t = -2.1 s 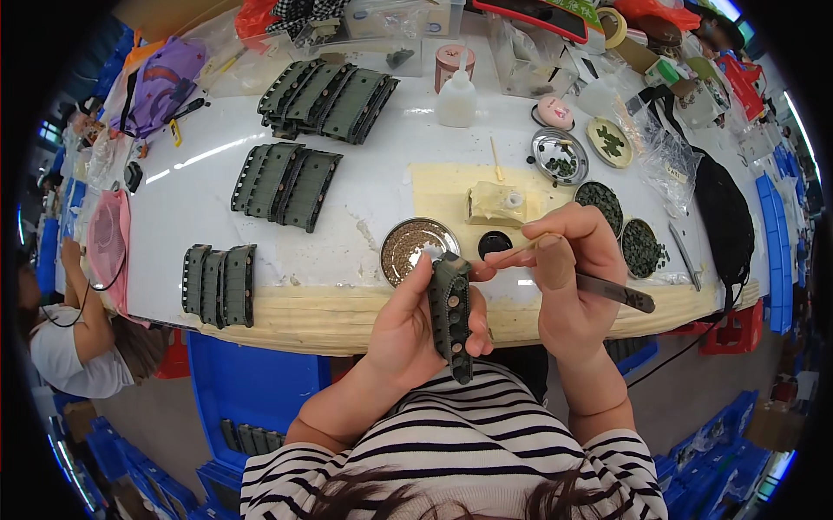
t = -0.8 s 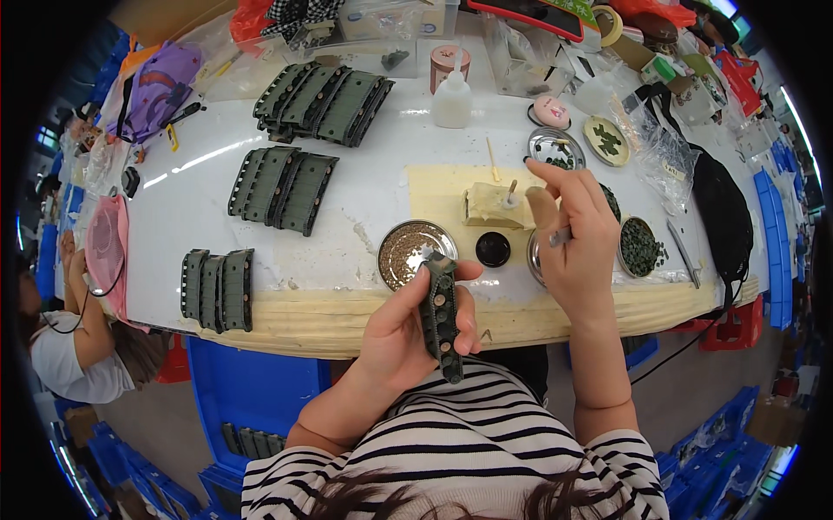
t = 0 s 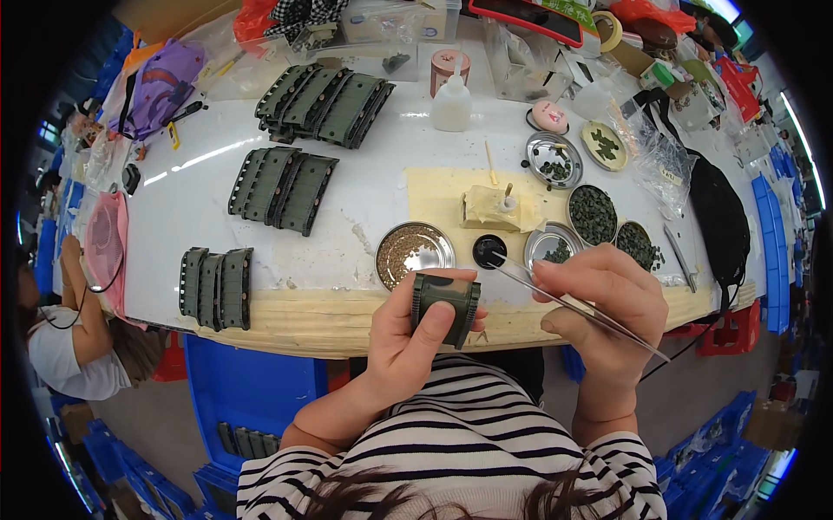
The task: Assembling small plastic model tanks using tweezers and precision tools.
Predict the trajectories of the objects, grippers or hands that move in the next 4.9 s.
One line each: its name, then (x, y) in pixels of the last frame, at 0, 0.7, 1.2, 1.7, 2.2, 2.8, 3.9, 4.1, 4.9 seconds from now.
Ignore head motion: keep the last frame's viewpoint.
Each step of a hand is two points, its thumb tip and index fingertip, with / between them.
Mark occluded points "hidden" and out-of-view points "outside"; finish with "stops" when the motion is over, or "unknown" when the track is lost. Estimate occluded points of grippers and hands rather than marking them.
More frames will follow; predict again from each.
green model tank hull: (445, 307) (442, 312) (436, 313) (447, 298) (444, 292) (444, 301) (451, 280) (442, 286) (279, 297)
metal tweezers: (577, 307) (577, 314) (603, 291) (586, 238) (558, 218) (557, 256) (551, 210) (563, 214) (605, 282)
thin glue applicator stick: (508, 194) (508, 194) (508, 194) (508, 194) (509, 195) (501, 246) (513, 188) (518, 187) (511, 191)
left hand: (443, 309)/(465, 273) (445, 311)/(458, 276) (407, 269)/(465, 270) (410, 263)/(463, 241) (458, 306)/(454, 253) (471, 313)/(459, 258) (421, 289)/(449, 254) (402, 276)/(446, 250) (295, 302)/(256, 276)
right hand: (547, 306)/(542, 269) (520, 320)/(515, 296) (567, 301)/(550, 270) (546, 200)/(547, 184) (522, 193)/(535, 184) (517, 236)/(513, 236) (521, 178)/(534, 172) (530, 177)/(543, 171) (558, 254)/(575, 241)

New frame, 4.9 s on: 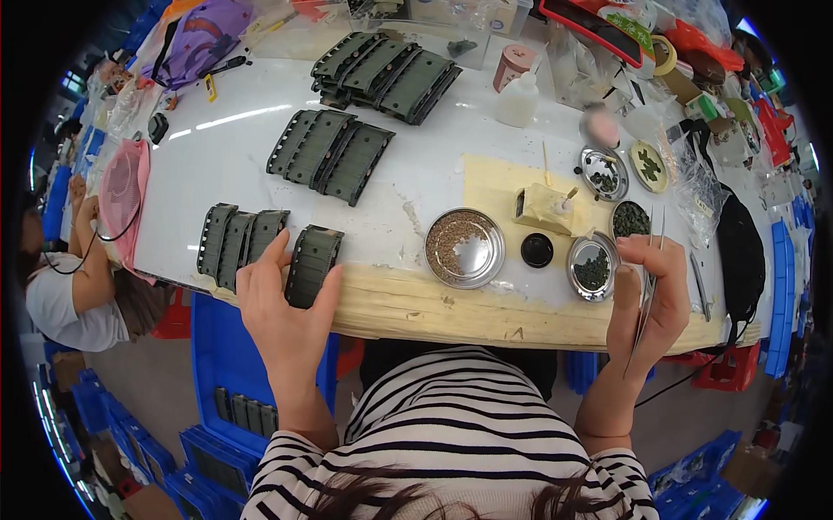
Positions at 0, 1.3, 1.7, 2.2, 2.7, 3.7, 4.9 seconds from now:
green model tank hull: (312, 265) (277, 254) stops
metal tweezers: (647, 296) (545, 358) (550, 376) (551, 395) (544, 389) stops
left hand: (330, 272)/(292, 240) (541, 347)/(550, 361) (545, 353)/(551, 372) (552, 366)/(562, 384) (550, 355)/(568, 368) (557, 357)/(572, 373) (558, 352)/(575, 377)
right hand: (609, 263)/(626, 254) (516, 406)/(535, 370) (542, 375)/(547, 363) (554, 378)/(533, 394) (542, 379)/(527, 376) (553, 373)/(536, 399) (560, 367)/(546, 405)

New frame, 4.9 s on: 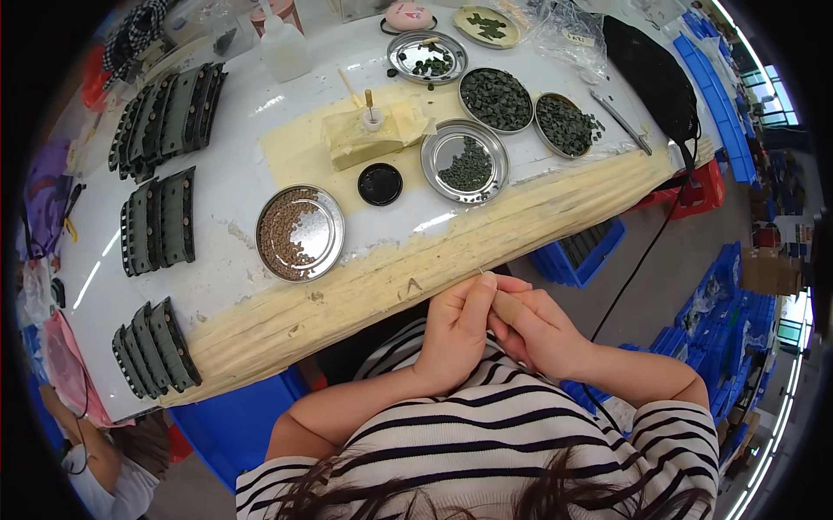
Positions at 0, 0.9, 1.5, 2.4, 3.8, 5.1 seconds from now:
metal tweezers: (497, 320) (509, 305) (507, 316) hidden (507, 294) (416, 328)
left hand: (486, 277)/(524, 292) (489, 277)/(530, 288) (493, 273)/(527, 294) (496, 281)/(533, 296) (448, 279)/(473, 244) (285, 277)/(307, 275)
right hand: (495, 293)/(505, 340) (499, 298)/(495, 336) (503, 291)/(510, 332) (506, 294)/(512, 343) (495, 252)/(529, 331) (418, 391)/(371, 332)

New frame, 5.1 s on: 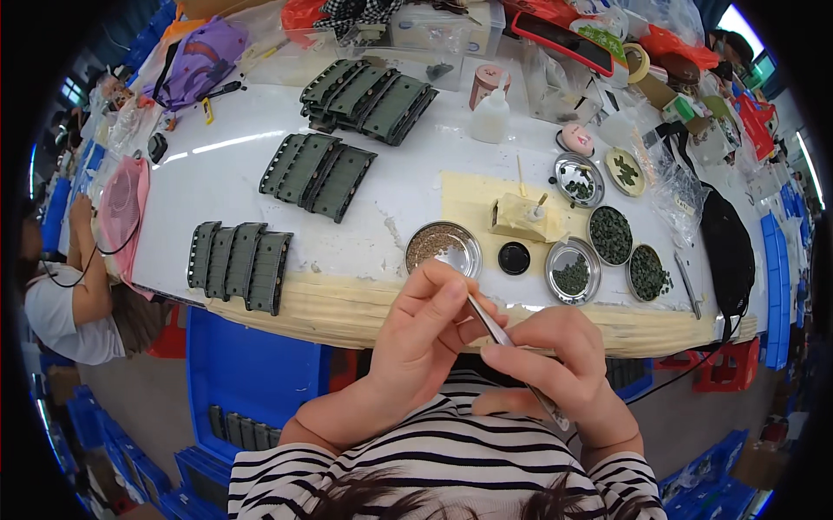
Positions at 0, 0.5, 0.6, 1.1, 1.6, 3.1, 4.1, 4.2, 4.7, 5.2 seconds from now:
green model tank hull: (279, 164) (279, 164) (295, 147) (397, 263) (459, 316) (459, 287) (494, 297) (494, 297) (493, 296) (483, 294)
metal tweezers: (515, 357) (653, 332) (638, 330) (569, 306) (561, 343) (628, 288) (589, 309) (588, 309) (586, 310) (591, 297)
left hand: (445, 282)/(457, 290) (316, 174)/(288, 158) (315, 179)/(286, 163) (374, 302)/(354, 269) (439, 349)/(457, 258) (454, 294)/(473, 281) (480, 276)/(494, 307) (483, 275)/(494, 307) (484, 279)/(496, 306) (476, 281)/(484, 258)
right hand: (484, 405)/(492, 345) (659, 379)/(643, 299) (643, 359)/(627, 290) (501, 320)/(540, 299) (483, 370)/(537, 348) (587, 275)/(584, 265) (549, 307)/(527, 298) (548, 308)/(526, 296) (542, 309)/(521, 300) (579, 285)/(540, 288)

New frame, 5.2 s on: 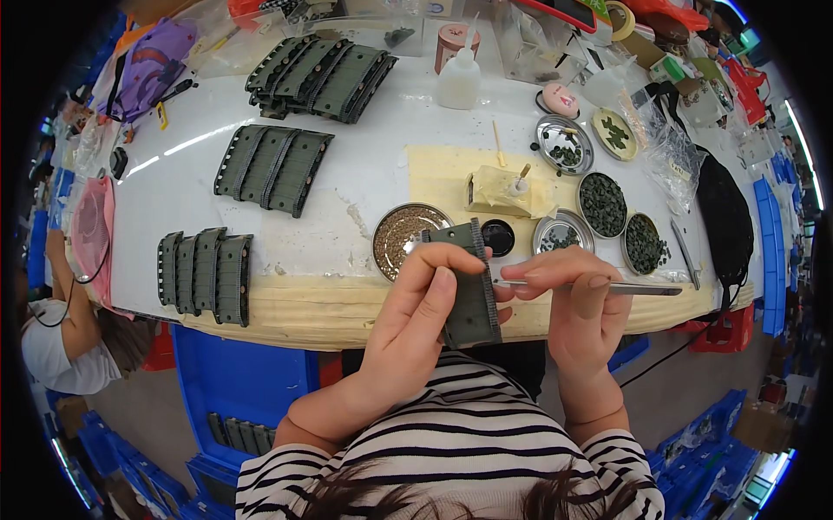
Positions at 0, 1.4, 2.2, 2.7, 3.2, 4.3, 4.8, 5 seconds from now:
green model tank hull: (463, 285) (404, 265) (403, 265) (404, 266) (421, 265) stops
metal tweezers: (588, 287) (575, 306) (570, 304) (563, 318) (556, 365) (557, 354) stops
left hand: (454, 273)/(462, 243) (399, 258)/(401, 217) (405, 256)/(396, 217) (404, 256)/(395, 216) (411, 252)/(424, 213) (415, 255)/(428, 213) stops
right hand: (574, 274)/(529, 278) (520, 300)/(499, 286) (505, 294)/(493, 282) (521, 300)/(493, 286) (487, 372)/(494, 320) (490, 355)/(492, 314) (502, 382)/(492, 316) (506, 385)/(495, 318)

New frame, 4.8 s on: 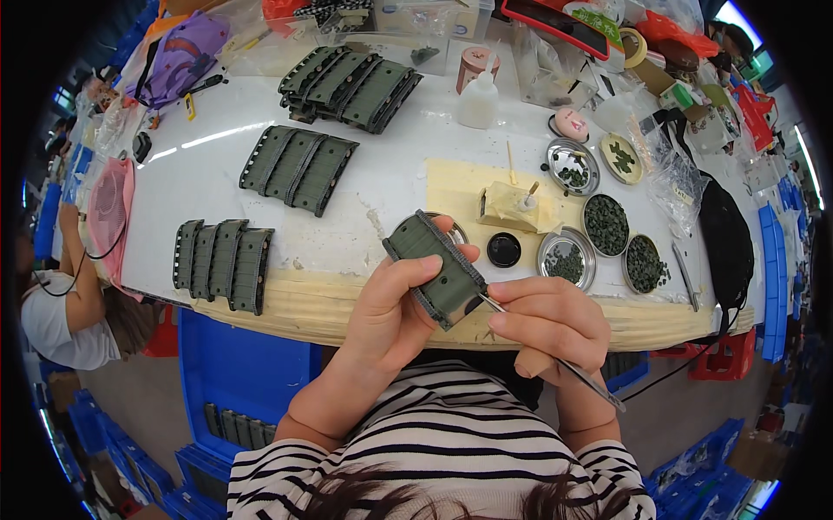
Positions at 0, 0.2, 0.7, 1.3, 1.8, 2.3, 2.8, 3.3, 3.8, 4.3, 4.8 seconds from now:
green model tank hull: (435, 270) (436, 271) (435, 271) (438, 272) (439, 273) (435, 264) (431, 259) (430, 260) (444, 255) (410, 207) (407, 201)
metal tweezers: (554, 354) (555, 353) (555, 351) (555, 352) (559, 355) (560, 358) (548, 354) (548, 353) (570, 356) (569, 390) (555, 390)
left hand: (429, 258)/(443, 221) (430, 260)/(444, 223) (429, 259)/(443, 223) (433, 260)/(451, 226) (436, 260)/(456, 227) (430, 261)/(445, 209) (428, 257)/(441, 207) (429, 255)/(441, 206) (427, 241)/(449, 200) (344, 195)/(428, 190) (343, 189)/(424, 201)
right hand: (502, 377)/(496, 317) (506, 380)/(499, 319) (500, 347)/(499, 314) (496, 362)/(499, 324) (508, 383)/(501, 329) (527, 371)/(511, 329) (495, 381)/(501, 316) (491, 359)/(498, 314) (526, 350)/(526, 322) (533, 415)/(524, 356) (516, 439)/(503, 350)

